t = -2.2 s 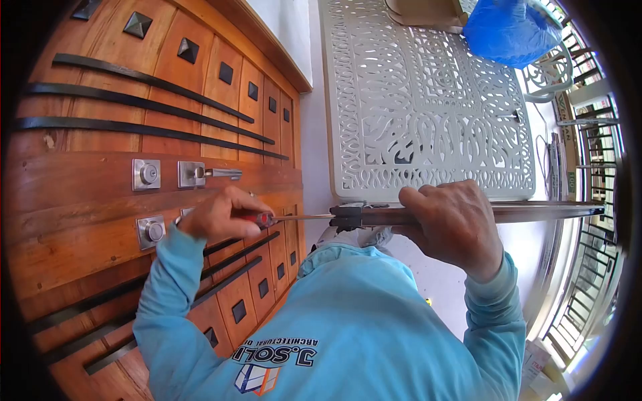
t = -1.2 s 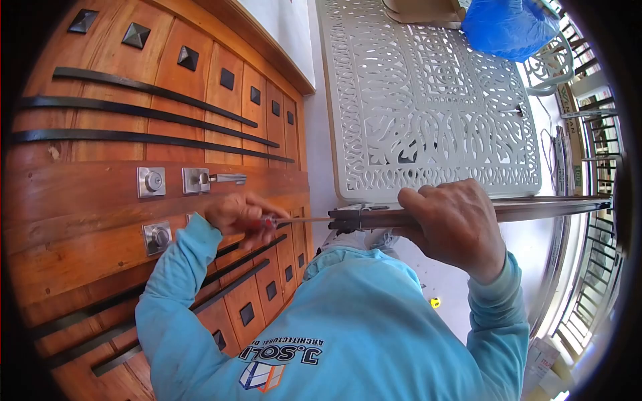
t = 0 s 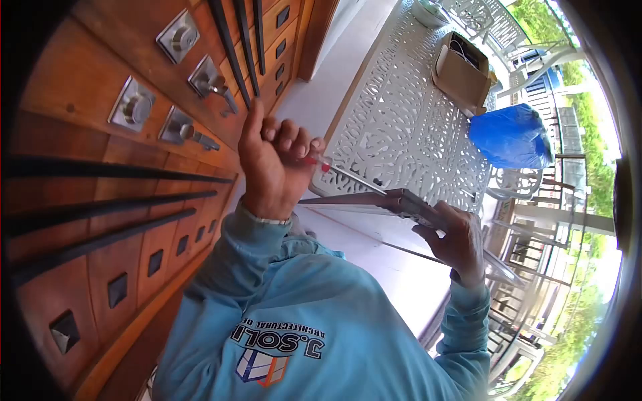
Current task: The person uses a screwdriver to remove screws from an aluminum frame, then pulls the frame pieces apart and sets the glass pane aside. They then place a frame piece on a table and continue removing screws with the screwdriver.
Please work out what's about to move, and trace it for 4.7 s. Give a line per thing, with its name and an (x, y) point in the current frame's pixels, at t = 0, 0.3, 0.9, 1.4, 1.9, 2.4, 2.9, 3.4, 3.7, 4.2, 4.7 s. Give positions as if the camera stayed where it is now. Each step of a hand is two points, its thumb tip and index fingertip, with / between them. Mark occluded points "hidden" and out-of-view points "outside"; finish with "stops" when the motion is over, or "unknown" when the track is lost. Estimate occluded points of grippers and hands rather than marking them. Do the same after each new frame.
red-handled screwdriver: (327, 165) (320, 168) (325, 161) (326, 163) (316, 171) (313, 171) (311, 174) (307, 171) (312, 169) stops
glass pane with brown aluminum frame: (401, 229) (400, 229) (403, 218) (408, 219) (435, 216) (450, 214) (447, 212) stops
left hand: (253, 101)/(269, 132) (249, 115)/(269, 134) (255, 112)/(276, 135) (260, 109)/(269, 139) (260, 108)/(272, 141) (269, 108)/(290, 125) (266, 115)/(297, 130) (264, 109)/(281, 128) (274, 101)/(276, 136) (267, 120)/(292, 126) (273, 101)/(275, 137)
right hand: (420, 228)/(438, 222) (418, 229)/(431, 219) (414, 229)/(434, 224) (417, 228)/(437, 223) (423, 226)/(439, 223) (435, 223)/(441, 225) stops

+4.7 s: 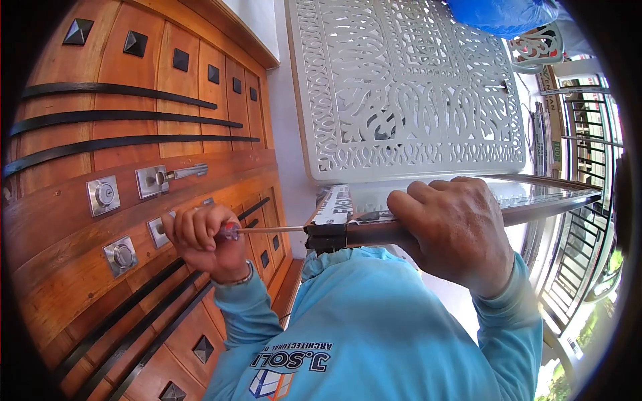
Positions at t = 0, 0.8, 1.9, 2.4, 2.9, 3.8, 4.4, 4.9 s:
glass pane with brown aluminum frame: (426, 198) (424, 195) (429, 196) (431, 196) (435, 201) (436, 203) (467, 205) (499, 205)
left hand: (160, 217)/(181, 242) (157, 212)/(180, 242) (164, 213)/(185, 231) (165, 212)/(179, 227) (162, 225)/(181, 218) (165, 215)/(180, 228) (171, 211)/(187, 230) (169, 204)/(186, 231)
right hand: (407, 217)/(415, 213) (408, 220)/(415, 215) (402, 227)/(416, 218) (402, 227)/(417, 217) (398, 231)/(417, 221) (393, 231)/(414, 217) (406, 225)/(416, 218) (409, 230)/(415, 218)

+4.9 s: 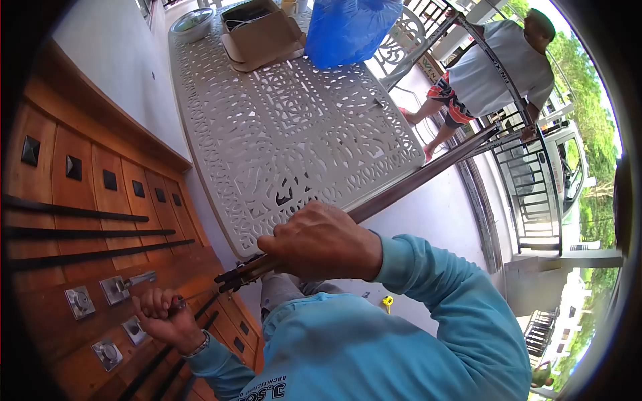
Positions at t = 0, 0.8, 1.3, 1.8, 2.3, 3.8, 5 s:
red-handled screwdriver: (182, 301) (185, 294) (181, 331) (308, 314) (376, 303) (487, 179) (489, 163)
glass pane with brown aluminum frame: (366, 206) (364, 212) (414, 244) (376, 235) (351, 234) (409, 208) (367, 230)
left hand: (131, 296)/(148, 314) (133, 305)/(155, 317) (128, 336)/(146, 347) (210, 324)/(222, 317) (271, 269)/(259, 247) (203, 340)/(208, 322) (315, 265)/(286, 270)
right hand: (288, 259)/(287, 249) (285, 265)/(286, 246) (282, 341)/(277, 316) (316, 323)/(316, 310) (364, 306)/(368, 304) (486, 172)/(478, 164) (488, 156)/(480, 161)

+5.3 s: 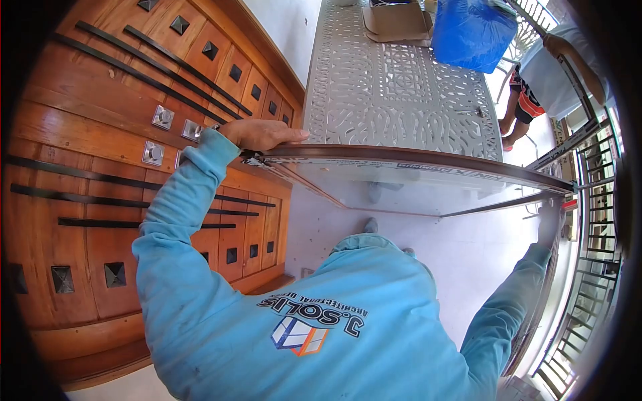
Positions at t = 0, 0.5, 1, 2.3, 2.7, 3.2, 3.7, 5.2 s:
red-handled screwdriver: (562, 207) (556, 212) (569, 353) hidden hidden (613, 219) (554, 226) (543, 261)
glass pane with brown aluminum frame: (396, 185) (430, 187) (464, 183) (571, 217) (583, 203) (586, 197) (587, 192) (562, 246)
left hand: (308, 133)/(299, 150) (306, 173)/(299, 158) (359, 180)/(357, 153) (538, 196)/(536, 181) (552, 204)/(551, 188) (547, 197)/(548, 188) (549, 196)/(551, 179) (550, 198)/(547, 174)

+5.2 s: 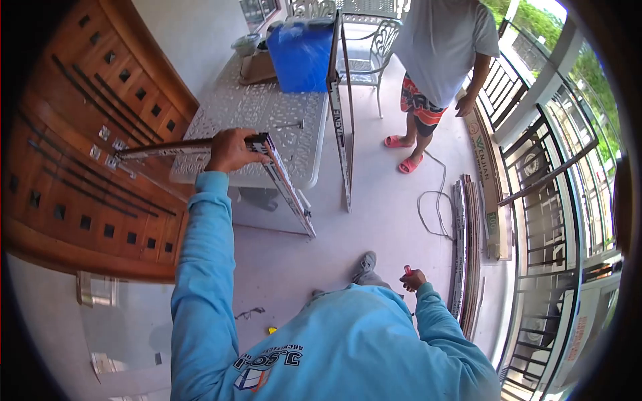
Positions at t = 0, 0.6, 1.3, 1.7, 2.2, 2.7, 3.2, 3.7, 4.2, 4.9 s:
red-handled screwdriver: (408, 274) (405, 268) (397, 265) (394, 256) (398, 256) (393, 247) (367, 244) (321, 196) (308, 200) (291, 206)
glass pane with brown aluminum frame: (236, 190) (247, 186) (275, 182) (276, 179) (269, 177) (242, 189) (222, 200) (191, 194) (188, 196) (169, 186)
left hand: (265, 160)/(254, 138) (266, 160)/(254, 142) (265, 162)/(256, 149) (263, 160)/(254, 146) (265, 161)/(255, 145) (266, 161)/(251, 143) (265, 161)/(251, 146) (265, 165)/(252, 148) (220, 160)/(198, 147) (118, 158)/(116, 156)
right hand: (400, 279)/(402, 281) (398, 273)/(401, 277) (391, 270)/(393, 272) (388, 261)/(391, 263) (391, 262)/(394, 265) (384, 252)/(387, 254) (358, 248)/(360, 249) (305, 189)/(305, 171) (287, 177)/(291, 176) (286, 187)/(295, 181)

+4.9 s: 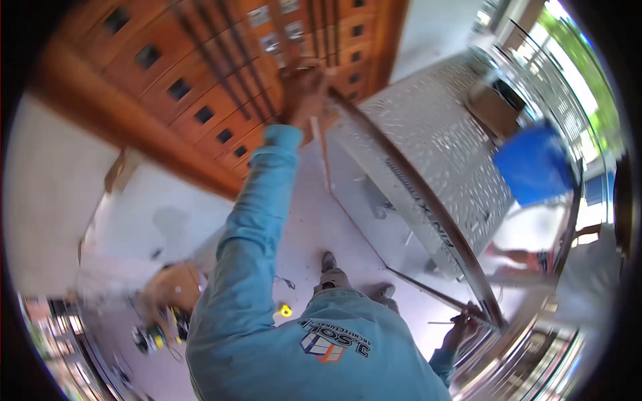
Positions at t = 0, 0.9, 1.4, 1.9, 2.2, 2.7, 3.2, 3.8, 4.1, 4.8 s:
red-handled screwdriver: (453, 322) (454, 323) (436, 321) (439, 313) hidden hidden hidden hidden hidden hidden
glass pane with brown aluminum frame: (386, 206) (409, 213) (381, 238) (375, 250) (406, 275) (422, 377) outside outside outside outside
left hand: (328, 77)/(326, 70) (275, 61)/(301, 71) (295, 127)/(310, 139) (297, 125)/(308, 138) (354, 131)/(360, 144) (416, 211)/(417, 212) (484, 369)/(484, 367) outside outside outside
right hand: (466, 309)/(471, 305) (461, 317)/(466, 306) (466, 323)/(459, 310) (453, 311)/(445, 309) (466, 322)/(460, 320) outside outside unknown

